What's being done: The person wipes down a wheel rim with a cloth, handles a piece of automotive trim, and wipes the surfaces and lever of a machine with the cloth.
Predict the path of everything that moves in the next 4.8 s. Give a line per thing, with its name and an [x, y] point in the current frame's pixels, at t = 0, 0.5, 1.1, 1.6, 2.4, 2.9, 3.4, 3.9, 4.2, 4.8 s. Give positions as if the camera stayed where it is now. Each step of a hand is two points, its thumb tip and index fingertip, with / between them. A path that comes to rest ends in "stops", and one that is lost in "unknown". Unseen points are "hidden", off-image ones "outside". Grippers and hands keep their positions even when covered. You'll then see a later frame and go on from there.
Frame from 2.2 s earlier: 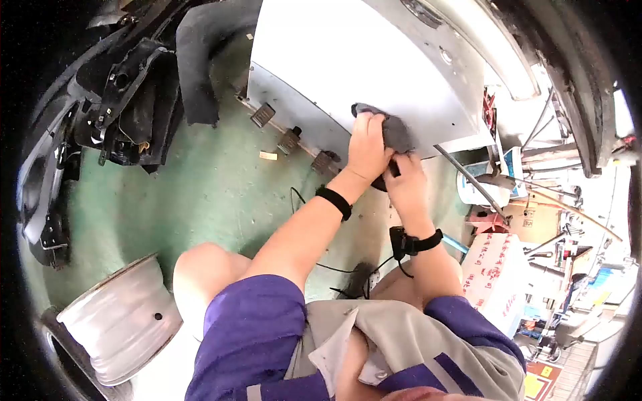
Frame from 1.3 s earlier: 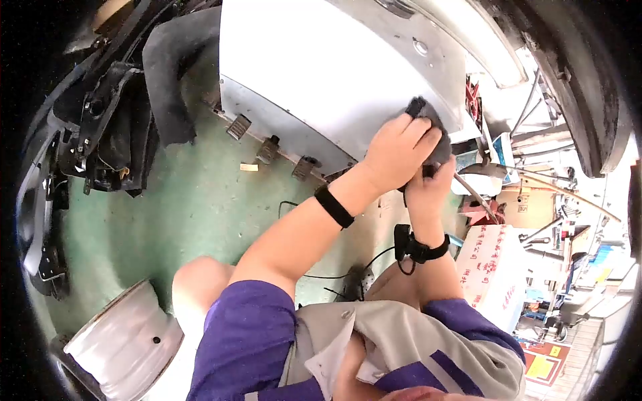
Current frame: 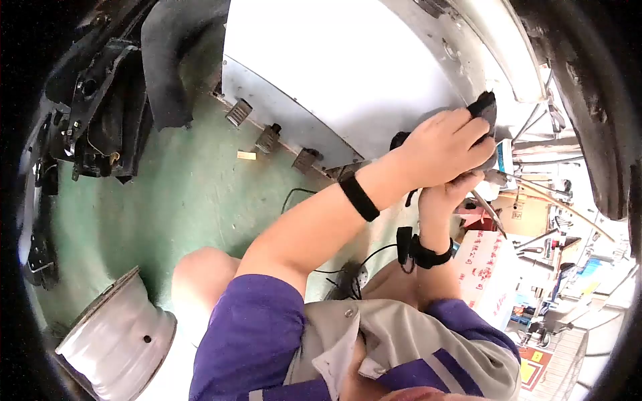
grey and blue microfiber cloth: [483, 112] [375, 165] [409, 133] [347, 147] [374, 132] [297, 80] [361, 127] [308, 77] [330, 78] [321, 34]
left hand: [472, 160]/[484, 146] [369, 168]/[376, 155] [399, 134]/[400, 122] [345, 158]/[337, 139] [368, 138]/[358, 116] [287, 82]/[277, 69] [356, 136]/[344, 119] [304, 85]/[288, 76] [335, 86]/[311, 72] [329, 43]/[302, 27]
right hand: [437, 159]/[464, 153] [368, 183]/[374, 172] [410, 164]/[412, 156] [363, 174]/[354, 162] [381, 164]/[378, 153] [314, 110]/[304, 100] [373, 155]/[365, 146] [322, 109]/[318, 100] [356, 84]/[349, 67] [338, 69]/[330, 36]

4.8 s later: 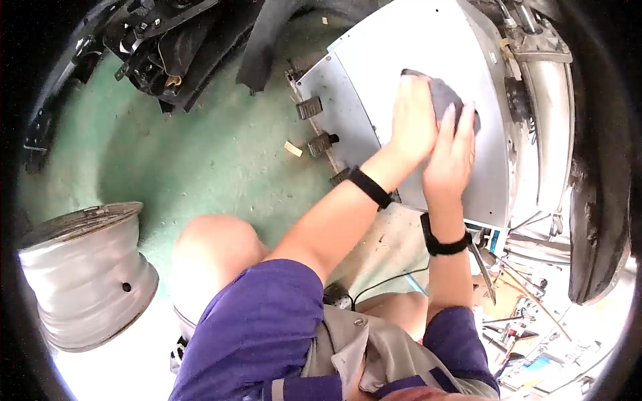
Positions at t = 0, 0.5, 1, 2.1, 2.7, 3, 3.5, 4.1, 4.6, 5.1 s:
grey and blue microfiber cloth: [443, 98] [392, 84] [431, 51] [428, 186] [449, 230] [474, 193] [403, 165] [367, 138] [362, 105] [374, 143]
left hand: [442, 107]/[431, 83] [394, 99]/[379, 73] [428, 70]/[412, 22] [422, 194]/[415, 171] [445, 217]/[436, 203] [457, 147]/[451, 131] [364, 131]/[370, 129] [359, 147]/[346, 142] [356, 102]/[346, 104] [371, 145]/[363, 145]
right hand: [440, 131]/[452, 106] [408, 109]/[407, 86] [436, 95]/[436, 66] [438, 224]/[435, 206] [455, 246]/[470, 233] [484, 244]/[497, 238] [418, 204]/[430, 183] [379, 166]/[375, 150] [369, 130]/[366, 110] [381, 167]/[379, 153]

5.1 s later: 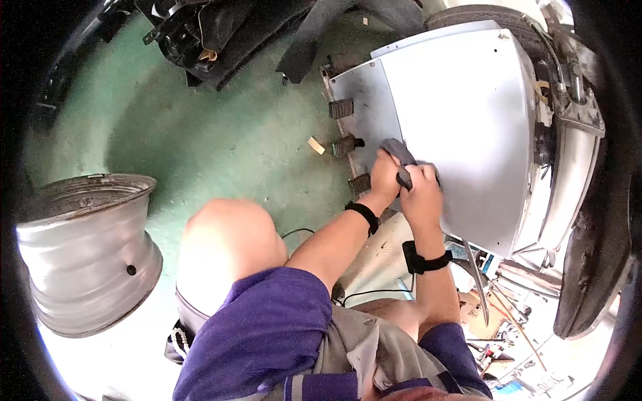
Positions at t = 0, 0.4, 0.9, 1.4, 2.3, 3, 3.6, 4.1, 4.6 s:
grey and blue microfiber cloth: [400, 156] [391, 86] [388, 99] [405, 117] [387, 97] [382, 101] [400, 176] [400, 168] [404, 190]
left hand: [395, 156]/[386, 154] [377, 84]/[366, 71] [372, 89]/[371, 84] [388, 105]/[387, 97] [377, 81]/[358, 73] [367, 84]/[357, 77] [384, 176]/[375, 147] [386, 158]/[375, 135] [391, 174]/[376, 159]
right hand: [406, 183]/[407, 169] [389, 117]/[391, 97] [392, 118]/[394, 103] [412, 136]/[413, 122] [399, 116]/[397, 100] [393, 115]/[390, 98] [410, 201]/[404, 188] [410, 188]/[408, 176] [411, 214]/[414, 200]

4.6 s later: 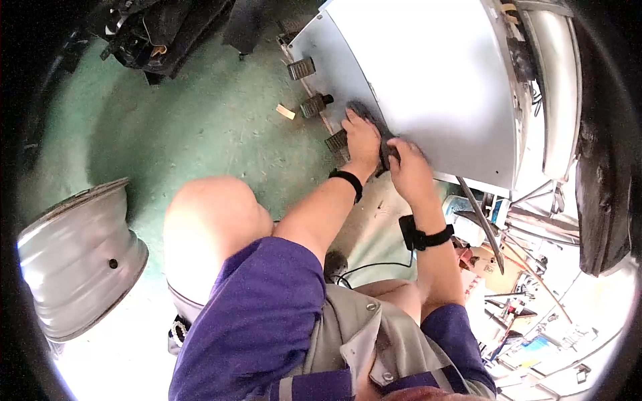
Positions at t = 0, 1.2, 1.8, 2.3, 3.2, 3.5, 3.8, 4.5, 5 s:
grey and blue microfiber cloth: [381, 135] [405, 168] [415, 157] [482, 199] [434, 189] [432, 179] [450, 197] [473, 138] [432, 182]
left hand: [366, 122]/[347, 111] [400, 151]/[393, 139] [405, 129]/[392, 122] [466, 195]/[479, 165] [422, 164]/[416, 161] [426, 157]/[415, 145] [455, 193]/[458, 189] [485, 97]/[487, 111] [455, 172]/[462, 158]
right hand: [394, 158]/[393, 142] [415, 179]/[417, 164] [421, 187]/[423, 173] [481, 210]/[494, 208] [473, 188]/[474, 183] [492, 177]/[491, 170] [483, 186]/[502, 166] [477, 185]/[469, 174] [463, 182]/[480, 158]

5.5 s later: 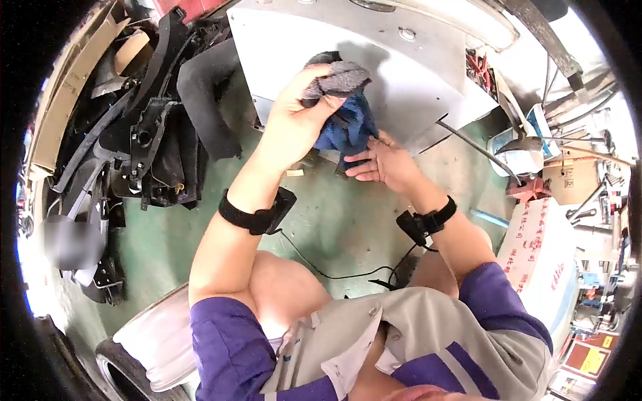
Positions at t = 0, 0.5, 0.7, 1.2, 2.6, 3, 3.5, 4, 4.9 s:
grey and blue microfiber cloth: [344, 110] [416, 83] [385, 76] [407, 83] [314, 56] [332, 63] [288, 55] [275, 52] [265, 52]
left hand: [340, 96]/[340, 72] [367, 94]/[365, 67] [339, 69]/[336, 54] [376, 108]/[381, 82] [279, 56]/[269, 47] [312, 81]/[302, 63] [267, 67]/[259, 54] [254, 66]/[249, 56] [258, 65]/[249, 55]
right hand: [369, 139]/[360, 137] [460, 94]/[475, 81] [426, 79]/[435, 65] [425, 84]/[454, 106] [306, 38]/[325, 17] [339, 50]/[360, 25] [317, 41]/[303, 13] [286, 30]/[282, 3] [267, 20]/[271, 5]

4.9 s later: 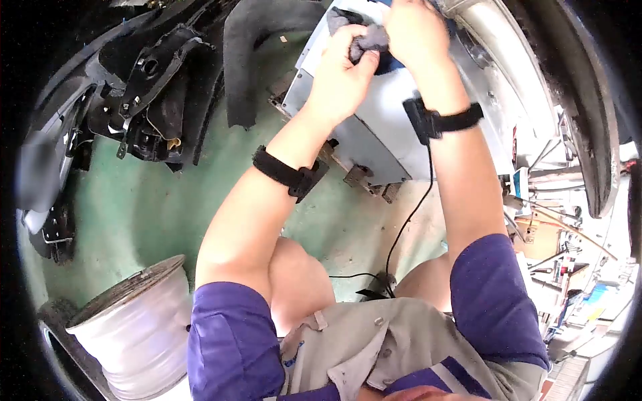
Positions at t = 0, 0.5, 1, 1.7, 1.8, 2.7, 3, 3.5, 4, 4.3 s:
grey and blue microfiber cloth: [377, 42] [376, 37] [374, 38] [417, 63] [412, 48] [428, 88] [438, 90] [481, 132] [482, 176] [509, 206]
left hand: [372, 52]/[367, 36] [365, 47]/[362, 32] [368, 54]/[366, 42] [410, 74]/[413, 56] [400, 56]/[401, 40] [419, 94]/[421, 75] [405, 72]/[408, 58] [466, 141]/[483, 127] [463, 156]/[477, 142] [487, 196]/[502, 183]
right hand: [395, 14]/[403, 2] [374, 4]/outside [374, 2]/outside [434, 36]/[440, 24] [415, 5]/[428, 15] [445, 70]/[448, 42] [449, 103]/[475, 76] [499, 153]/[506, 145] [517, 183]/[523, 177] [544, 220]/[542, 201]

